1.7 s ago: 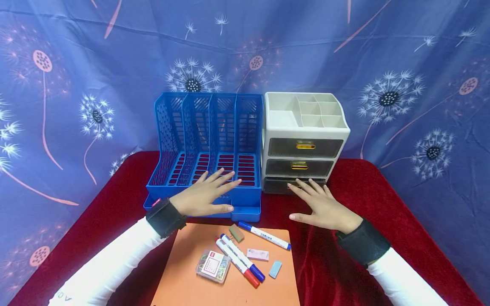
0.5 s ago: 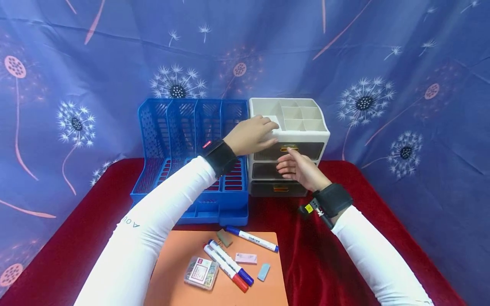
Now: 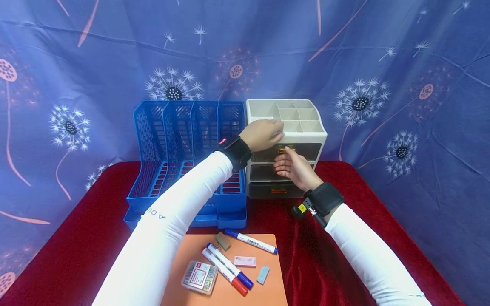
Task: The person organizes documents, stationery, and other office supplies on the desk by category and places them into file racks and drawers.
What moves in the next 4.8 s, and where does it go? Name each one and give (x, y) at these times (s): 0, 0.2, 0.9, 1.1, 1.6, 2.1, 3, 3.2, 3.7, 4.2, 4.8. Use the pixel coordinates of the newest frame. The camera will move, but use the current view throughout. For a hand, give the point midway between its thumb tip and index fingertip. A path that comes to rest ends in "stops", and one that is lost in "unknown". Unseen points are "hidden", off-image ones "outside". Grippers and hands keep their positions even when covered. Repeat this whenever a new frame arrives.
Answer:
translucent drawer with gold handle: (288, 151) (288, 151) (286, 152) (287, 154) (287, 159) (290, 164) (294, 170) (294, 171) stops
right hand: (285, 154) (286, 153) (288, 156) (289, 159) (290, 168) (292, 177) (298, 189) (298, 190) (268, 221) (258, 243) (253, 247)

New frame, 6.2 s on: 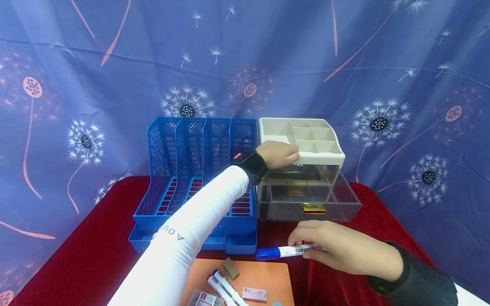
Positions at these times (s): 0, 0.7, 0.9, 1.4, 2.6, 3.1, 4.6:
blue-capped white marker: (292, 251) (309, 186) (310, 184) (303, 190) (303, 198) (310, 212) (310, 212)
right hand: (301, 258) (322, 191) (320, 188) (313, 194) (316, 200) (319, 192) (238, 297)

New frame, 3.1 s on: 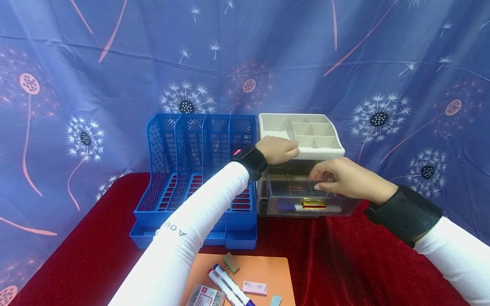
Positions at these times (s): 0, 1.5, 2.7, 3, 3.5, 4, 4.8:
blue-capped white marker: (236, 289) (232, 285) (230, 283) (233, 286) (261, 276) (295, 242) (310, 185)
right hand: (319, 187) (239, 292) (234, 293) (238, 295) (264, 283) (300, 251) (318, 189)

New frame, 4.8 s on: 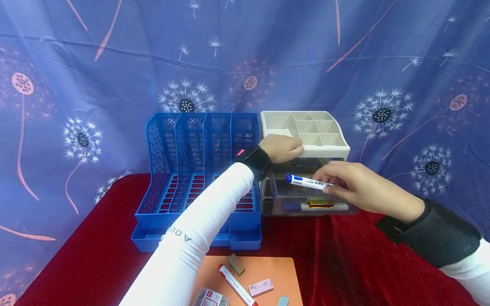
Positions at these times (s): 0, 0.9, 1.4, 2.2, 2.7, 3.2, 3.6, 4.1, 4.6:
blue-capped white marker: (317, 184) (310, 181) (309, 185) (308, 189) stops
right hand: (325, 188) (316, 183) (315, 187) (312, 193) (313, 191) (314, 187) (314, 178) (281, 212) (250, 278)

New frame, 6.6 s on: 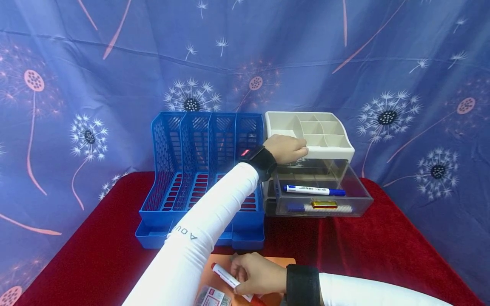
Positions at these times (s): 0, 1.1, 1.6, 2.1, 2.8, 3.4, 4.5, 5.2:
red-capped white marker: (239, 286) (284, 279) (309, 244) (316, 212) (320, 182) (317, 183) (311, 191) (311, 194)
right hand: (239, 291) (286, 285) (307, 250) (318, 216) (324, 185) (321, 185) (315, 193) (318, 196)

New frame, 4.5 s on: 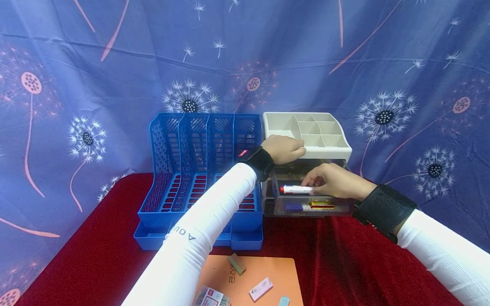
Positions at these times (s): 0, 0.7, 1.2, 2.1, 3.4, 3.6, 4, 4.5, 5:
translucent drawer with gold handle: (317, 191) (317, 191) (317, 191) (317, 191) (318, 191) (318, 190) (318, 189) (316, 185) (313, 182)
right hand: (313, 193) (316, 195) (320, 188) (328, 210) (327, 210) (327, 209) (325, 205) (323, 199) (317, 194)

